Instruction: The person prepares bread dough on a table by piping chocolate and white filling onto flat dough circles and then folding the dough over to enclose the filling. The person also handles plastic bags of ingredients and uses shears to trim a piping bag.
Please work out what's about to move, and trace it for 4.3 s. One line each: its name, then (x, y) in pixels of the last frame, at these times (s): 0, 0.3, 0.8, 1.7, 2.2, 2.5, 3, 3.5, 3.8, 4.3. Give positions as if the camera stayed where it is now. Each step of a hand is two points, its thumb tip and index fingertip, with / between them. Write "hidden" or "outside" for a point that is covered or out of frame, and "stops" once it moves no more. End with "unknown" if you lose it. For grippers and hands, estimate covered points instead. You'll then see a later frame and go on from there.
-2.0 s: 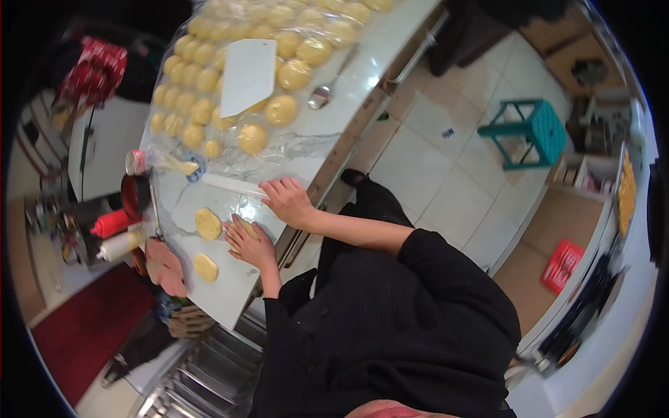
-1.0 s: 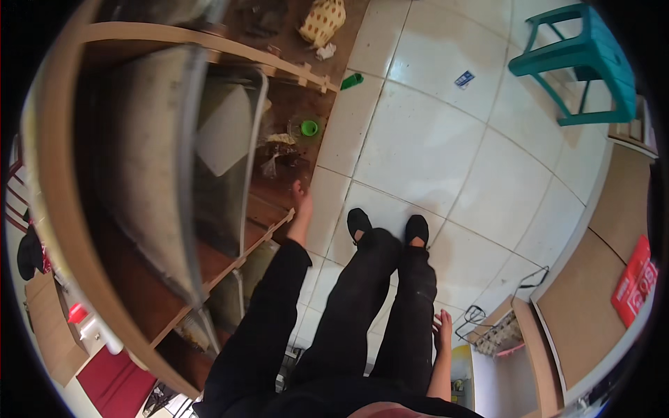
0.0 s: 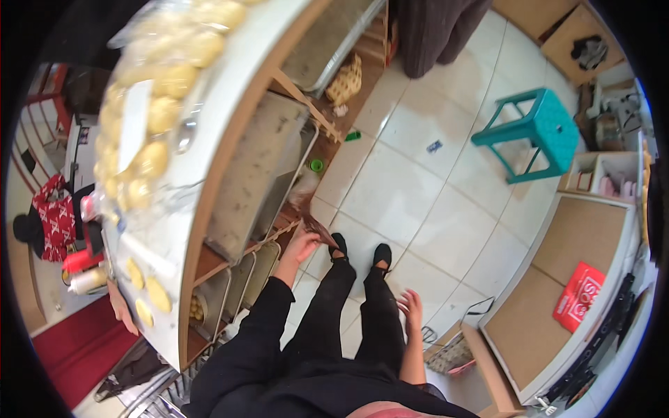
chocolate piping bag: (310, 217) (309, 258) (98, 318) (93, 304) (93, 295) (98, 289) (110, 231) (119, 245) stops
left hand: (317, 235)/(317, 224) (328, 301)/(326, 267) (108, 336)/(81, 314) (86, 305)/(79, 299) (92, 296)/(84, 289) (99, 300)/(92, 290) (139, 328)/(131, 324) (169, 332)/(159, 328) stops
right hand: (409, 294)/(407, 289) (309, 284)/(308, 255) (114, 327)/(93, 307) (96, 297)/(97, 290) (81, 291)/(95, 281) (89, 279)/(99, 275) (100, 228)/(116, 240) (106, 245)/(126, 250) stops

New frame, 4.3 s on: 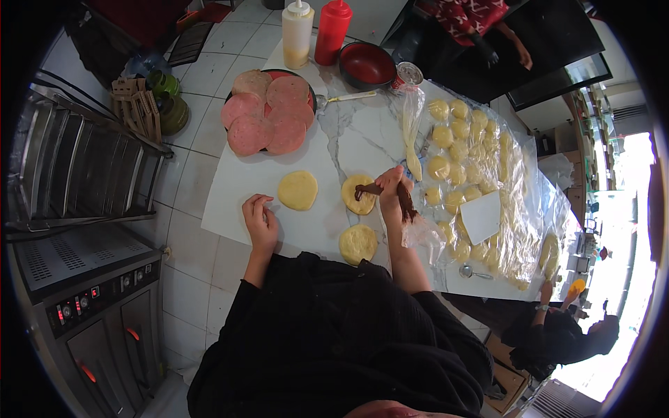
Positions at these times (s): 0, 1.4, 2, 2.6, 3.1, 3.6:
chocolate piping bag: (400, 193) (415, 184) (416, 221) (394, 227) (394, 228) (402, 224)
right hand: (401, 168)/(382, 183) (417, 177)/(418, 177) (420, 211)/(407, 224) (381, 229)/(380, 237) (385, 226)/(384, 238) (395, 219)/(391, 229)

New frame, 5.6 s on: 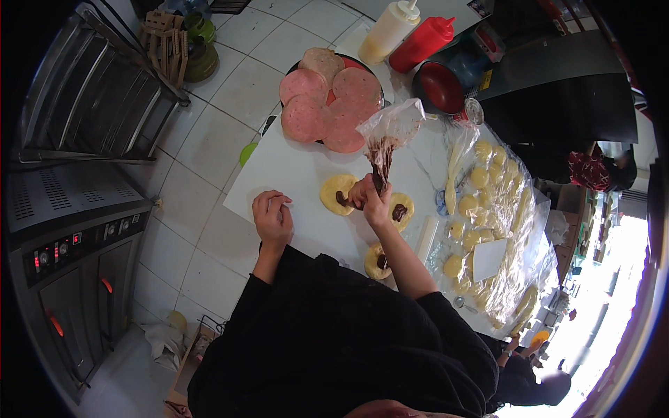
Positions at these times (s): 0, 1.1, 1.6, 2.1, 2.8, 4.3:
chocolate piping bag: (380, 167) (388, 156) (395, 176) (427, 168) (409, 141) (409, 141)
white cream piping bag: (453, 176) (453, 176) (453, 176) (453, 176) (453, 176) (436, 188)
right hand: (366, 175)/(366, 196) (376, 158)/(371, 177) (382, 179)/(377, 199) (436, 158)/(432, 158) (438, 171)/(451, 170) (424, 190)/(411, 204)

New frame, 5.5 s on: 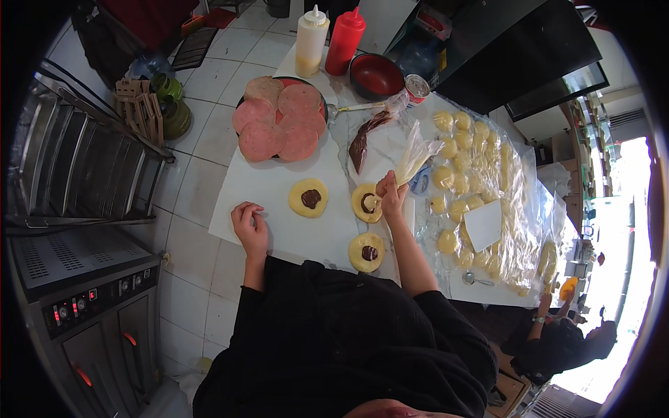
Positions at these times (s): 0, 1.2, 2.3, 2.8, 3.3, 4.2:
white cream piping bag: (403, 171) (415, 213) (386, 207) (449, 222) (413, 278) (401, 278)
left hand: (254, 213)/(259, 209) (425, 193)/(431, 194) (394, 165)/(394, 160) (456, 232)/(456, 237) (438, 311)/(450, 303) (423, 313)/(438, 305)
right hand: (391, 171)/(388, 188) (405, 238)/(389, 235) (385, 250)/(377, 253) (391, 261)/(387, 263) (400, 246)/(385, 255) (377, 261)/(380, 253)

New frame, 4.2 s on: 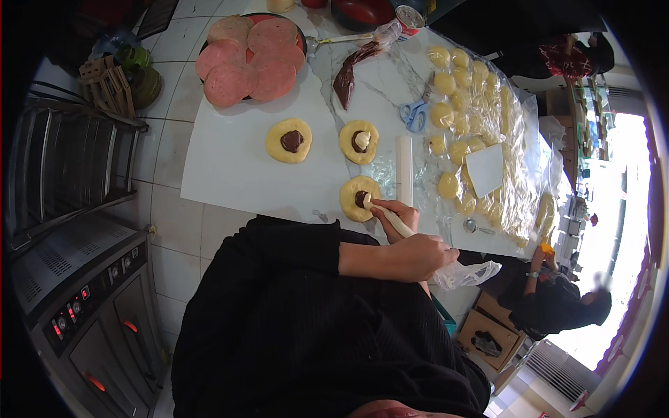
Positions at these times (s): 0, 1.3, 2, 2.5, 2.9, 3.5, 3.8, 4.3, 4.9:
white cream piping bag: (405, 230) (393, 230) (397, 229) (395, 232) (394, 233) (402, 233) (409, 230) (378, 198) (352, 167)
left hand: (429, 269)/(444, 261) (426, 282)/(426, 276) (416, 277)/(416, 271) (419, 283)/(418, 276) (421, 286)/(418, 278) (422, 293)/(421, 283) (422, 292)/(422, 283) (414, 257)/(412, 251) (396, 235)/(397, 231)
right hand: (374, 210)/(376, 201) (382, 220)/(379, 226) (380, 208)/(381, 210) (379, 207)/(380, 208) (377, 207)/(379, 207) (386, 213)/(382, 213) (404, 221)/(393, 209) (362, 181)/(370, 195) (360, 172)/(347, 185)

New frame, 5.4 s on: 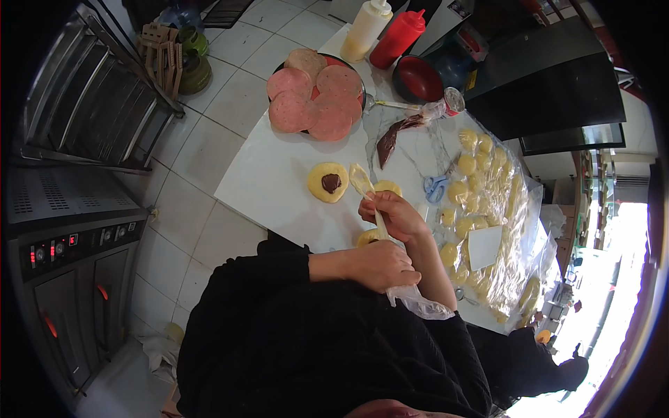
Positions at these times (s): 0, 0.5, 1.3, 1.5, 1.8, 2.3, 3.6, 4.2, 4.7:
white cream piping bag: (379, 219) (367, 218) (372, 219) (370, 219) (374, 220) (375, 218) (397, 227) (427, 239) (451, 266)
left hand: (401, 285)/(409, 279) (404, 270)/(406, 264) (408, 268)/(412, 258) (408, 268)/(412, 257) (411, 267)/(414, 257) (412, 265)/(416, 254) (410, 286)/(421, 283) (411, 234)/(415, 228) (429, 283)/(443, 277)
right hand: (371, 194)/(374, 210) (349, 186)/(352, 199) (348, 195)/(355, 208) (348, 196)/(355, 207) (349, 191)/(355, 202) (344, 187)/(353, 199) (394, 200)/(381, 201) (446, 238)/(454, 220) (417, 298)/(448, 276)

